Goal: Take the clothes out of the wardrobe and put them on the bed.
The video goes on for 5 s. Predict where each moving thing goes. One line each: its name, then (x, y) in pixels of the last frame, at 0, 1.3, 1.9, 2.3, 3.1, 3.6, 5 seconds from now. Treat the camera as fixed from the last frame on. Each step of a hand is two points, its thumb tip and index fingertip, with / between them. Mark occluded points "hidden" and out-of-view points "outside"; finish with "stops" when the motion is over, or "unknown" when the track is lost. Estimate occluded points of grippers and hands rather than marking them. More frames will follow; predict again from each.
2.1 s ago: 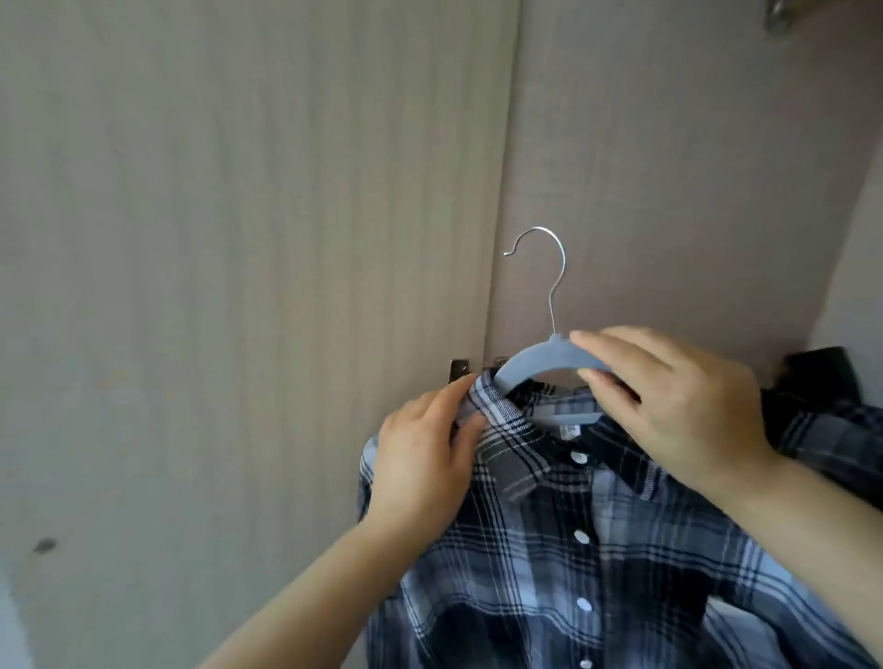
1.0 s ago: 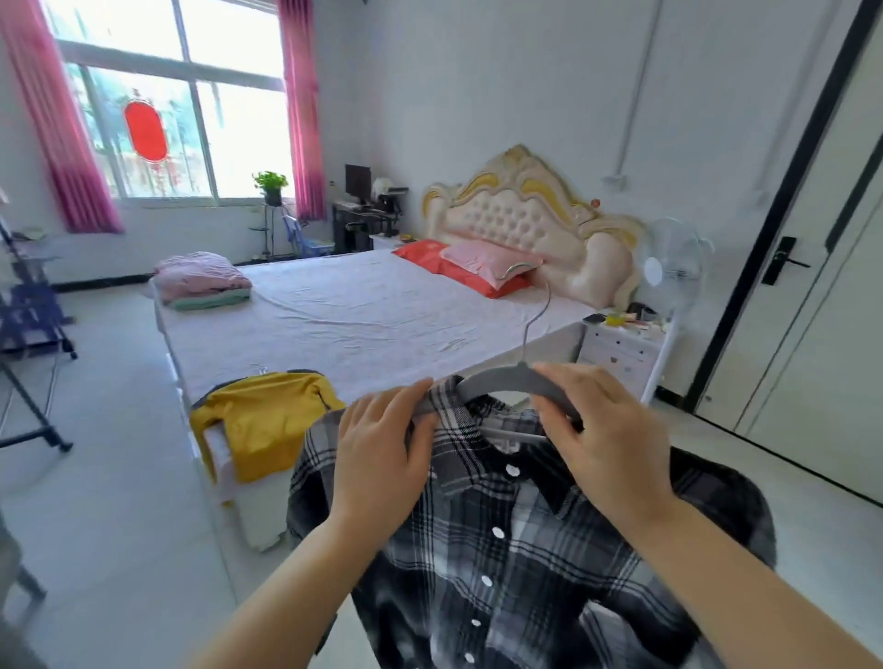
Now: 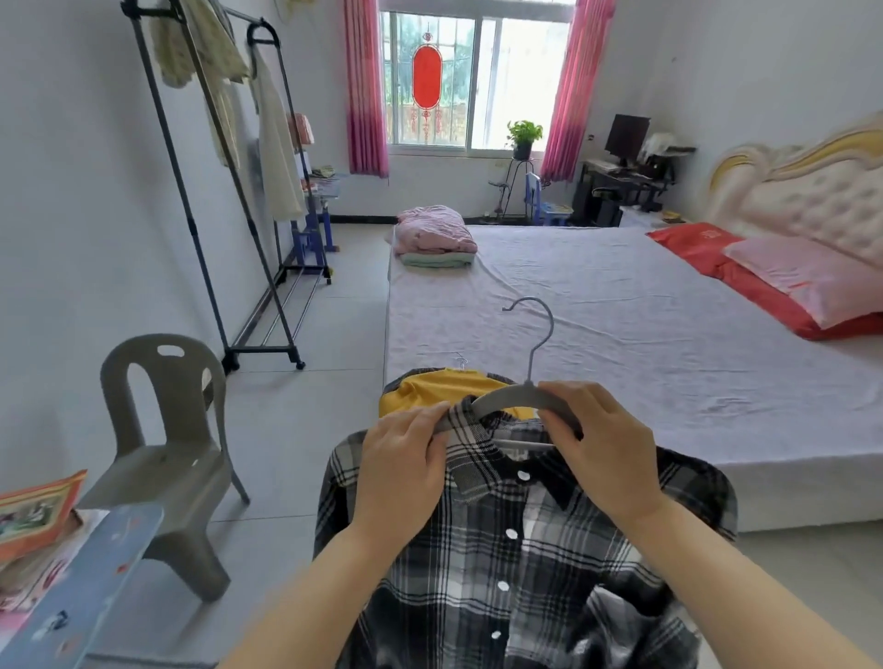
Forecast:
black and white plaid shirt on hanger: (506, 566) (460, 487) (457, 472) (477, 469) hidden hidden hidden
left hand: (441, 437)/(446, 405) (442, 334)/(438, 325) (460, 315)/(457, 310) (512, 328)/(516, 323) outside unknown
right hand: (542, 414)/(544, 384) (469, 330)/(470, 321) (499, 334)/(501, 329) (548, 367)/(559, 363) unknown

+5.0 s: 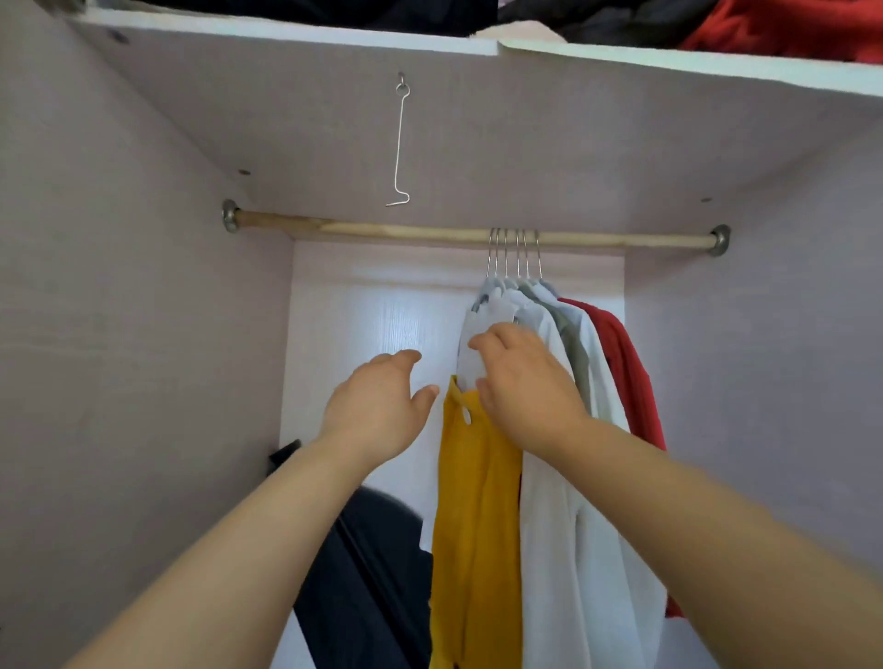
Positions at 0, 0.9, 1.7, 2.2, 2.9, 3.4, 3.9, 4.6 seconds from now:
yellow and white knit top on hanger: (479, 510) (491, 445) (386, 529) outside hidden hidden hidden hidden
left hand: (433, 375)/(417, 338) (444, 321)/(431, 292) (340, 369)/(315, 332) outside unknown
right hand: (485, 372)/(468, 331) (507, 294)/(505, 278) (387, 337)/(382, 314) (117, 668)/(94, 621) unknown

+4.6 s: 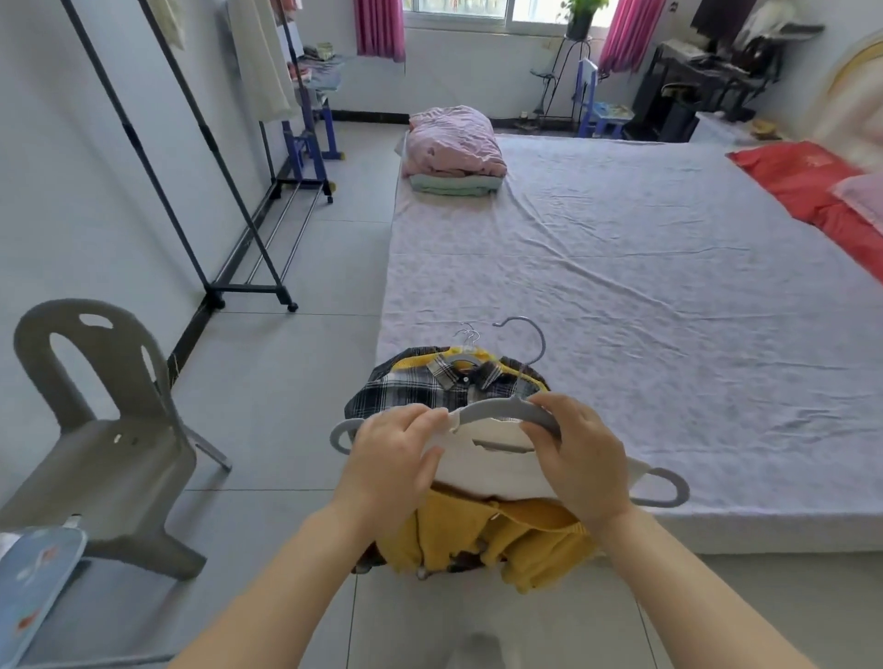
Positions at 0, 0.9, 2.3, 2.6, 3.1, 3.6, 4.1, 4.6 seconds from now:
yellow and white knit top on hanger: (490, 524) (476, 463) hidden hidden hidden hidden hidden hidden
left hand: (436, 451)/(441, 415) (451, 310)/(450, 294) unknown
right hand: (526, 422)/(533, 401) (496, 311)/(496, 304) unknown

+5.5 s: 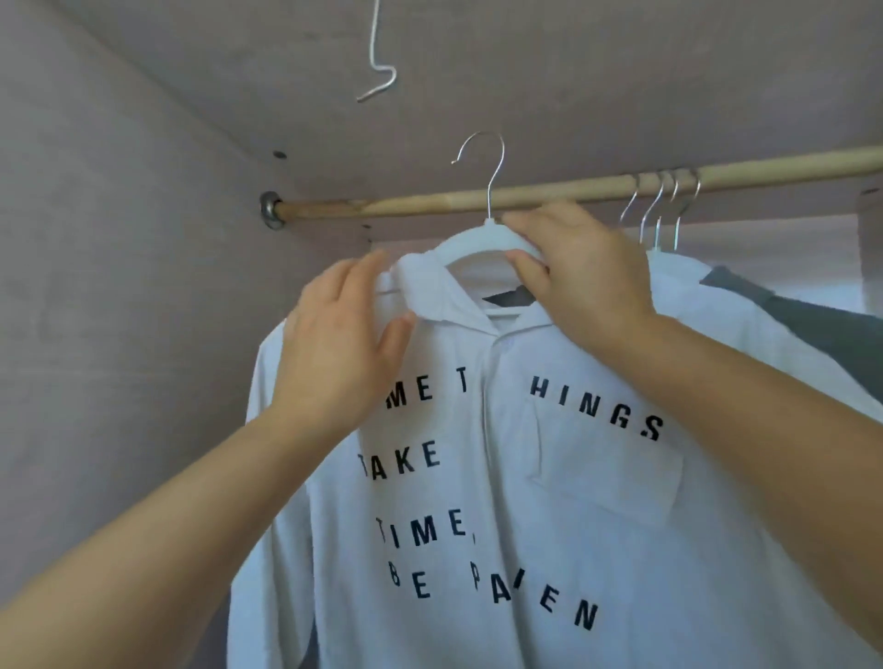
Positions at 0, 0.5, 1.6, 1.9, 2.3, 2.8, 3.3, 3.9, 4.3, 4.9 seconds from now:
white shirt with black lettering on hanger: (497, 510) outside hidden hidden hidden hidden hidden hidden hidden hidden
left hand: (406, 303)/(378, 235) outside unknown
right hand: (512, 244)/(500, 203) (152, 593)/(147, 541) unknown

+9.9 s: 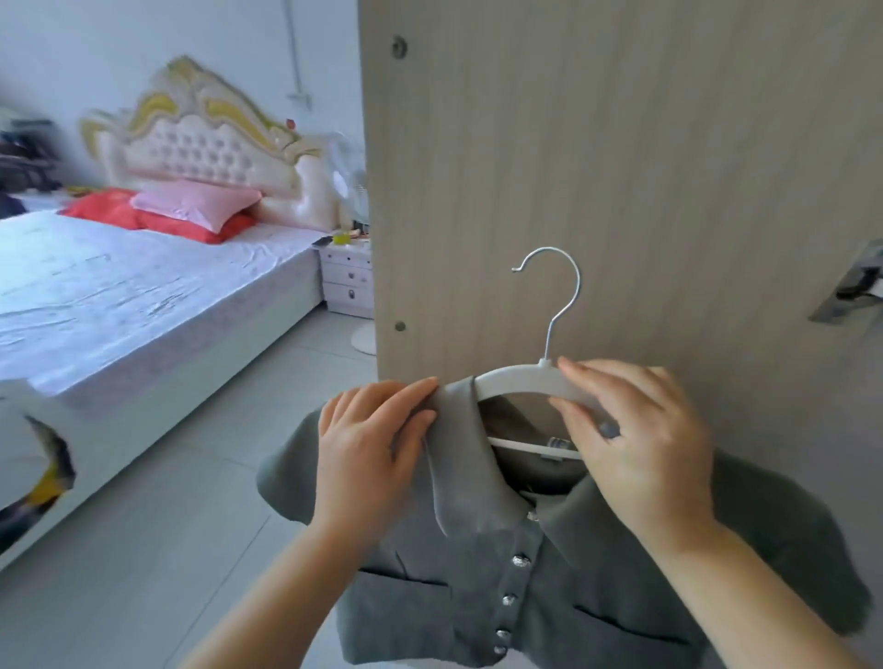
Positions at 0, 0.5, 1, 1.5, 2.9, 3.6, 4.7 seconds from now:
gray-green buttoned blouse on hanger: (520, 566) (159, 476) (42, 418) outside outside outside hidden
left hand: (424, 404)/(431, 383) (32, 373)/(51, 361) outside outside outside outside outside/(59, 501)
right hand: (567, 390)/(569, 358) (165, 352)/(164, 321) (10, 329)/outside outside outside outside outside

